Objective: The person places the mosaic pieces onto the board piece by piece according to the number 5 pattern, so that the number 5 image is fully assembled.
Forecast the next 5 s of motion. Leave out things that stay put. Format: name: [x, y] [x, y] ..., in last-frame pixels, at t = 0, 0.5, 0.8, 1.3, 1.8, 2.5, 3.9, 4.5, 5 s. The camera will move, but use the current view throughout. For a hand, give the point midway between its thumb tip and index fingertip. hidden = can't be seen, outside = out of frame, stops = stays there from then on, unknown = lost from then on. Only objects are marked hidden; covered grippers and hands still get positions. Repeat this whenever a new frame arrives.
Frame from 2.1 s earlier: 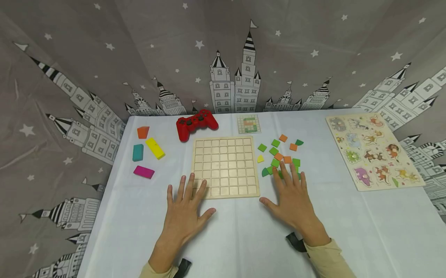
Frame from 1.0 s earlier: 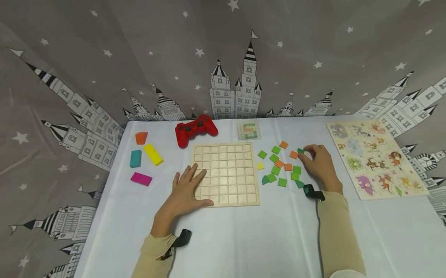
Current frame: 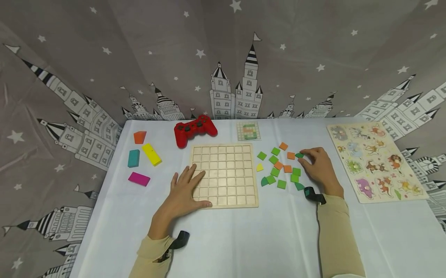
dark green quarter-circle tile: [300, 155] [301, 155] [300, 155] [280, 153] [221, 158] [214, 157] stops
orange square tile: [291, 156] [291, 156] [291, 156] [291, 156] [291, 156] [291, 156] [290, 156] [287, 155] [227, 164]
right hand: [292, 155] [293, 156] [294, 156] [271, 154] [213, 158] [205, 157] [278, 154] [279, 156] [221, 162]

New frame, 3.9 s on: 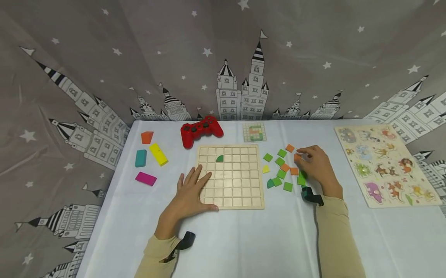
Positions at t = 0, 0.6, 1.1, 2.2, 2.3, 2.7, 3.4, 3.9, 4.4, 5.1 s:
orange square tile: [297, 158] [294, 157] [233, 165] [219, 166] stops
orange square tile: [294, 171] [294, 171] [294, 171] [294, 171] [294, 171] [294, 169] [294, 164] [281, 160] [223, 173] [219, 174]
right hand: [285, 156] [285, 157] [227, 163] [217, 165] [222, 165] [270, 162] [286, 163] [273, 160] [215, 173] [211, 174]

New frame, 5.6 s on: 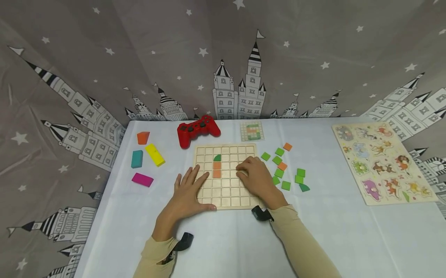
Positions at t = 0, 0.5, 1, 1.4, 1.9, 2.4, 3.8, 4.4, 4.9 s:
orange square tile: [282, 166] [282, 166] [285, 163] [284, 163] [237, 171] [225, 173] stops
right hand: [228, 171] [275, 165] [278, 164] [275, 163] [230, 170] [217, 173] [278, 151] [282, 148] [283, 148]

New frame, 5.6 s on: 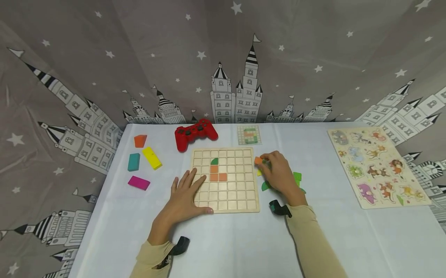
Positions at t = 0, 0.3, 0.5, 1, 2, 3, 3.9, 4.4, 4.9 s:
orange square tile: [258, 161] [241, 167] [235, 173] [231, 176] stops
light green square tile: [274, 163] [274, 163] [274, 163] [274, 163] hidden [275, 163] [240, 160] [223, 160] [222, 161]
right hand: [251, 160] [235, 167] [228, 172] [224, 176] [244, 168] [269, 163] [233, 160] [216, 159] [215, 160]

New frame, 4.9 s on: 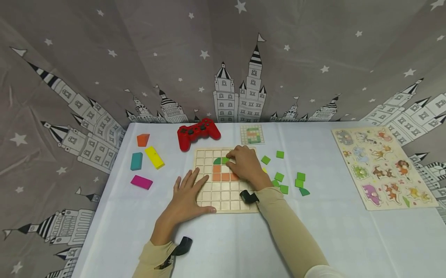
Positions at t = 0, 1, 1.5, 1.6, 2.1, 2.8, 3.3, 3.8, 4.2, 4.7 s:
light green square tile: [266, 160] [265, 160] [265, 160] [266, 160] [265, 160] [255, 159] [237, 159] stops
right hand: [218, 160] [240, 159] [260, 160] [261, 160] [258, 161] [248, 159] [229, 158] stops

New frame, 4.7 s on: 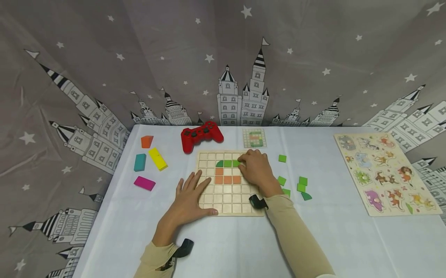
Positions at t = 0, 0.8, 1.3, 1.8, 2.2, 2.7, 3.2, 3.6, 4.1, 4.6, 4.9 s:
light green square tile: [282, 158] [282, 158] [282, 158] [282, 158] [282, 158] [279, 158] [247, 162] stops
right hand: [230, 162] [220, 162] [228, 161] [265, 157] [274, 158] [270, 158] [239, 162] stops

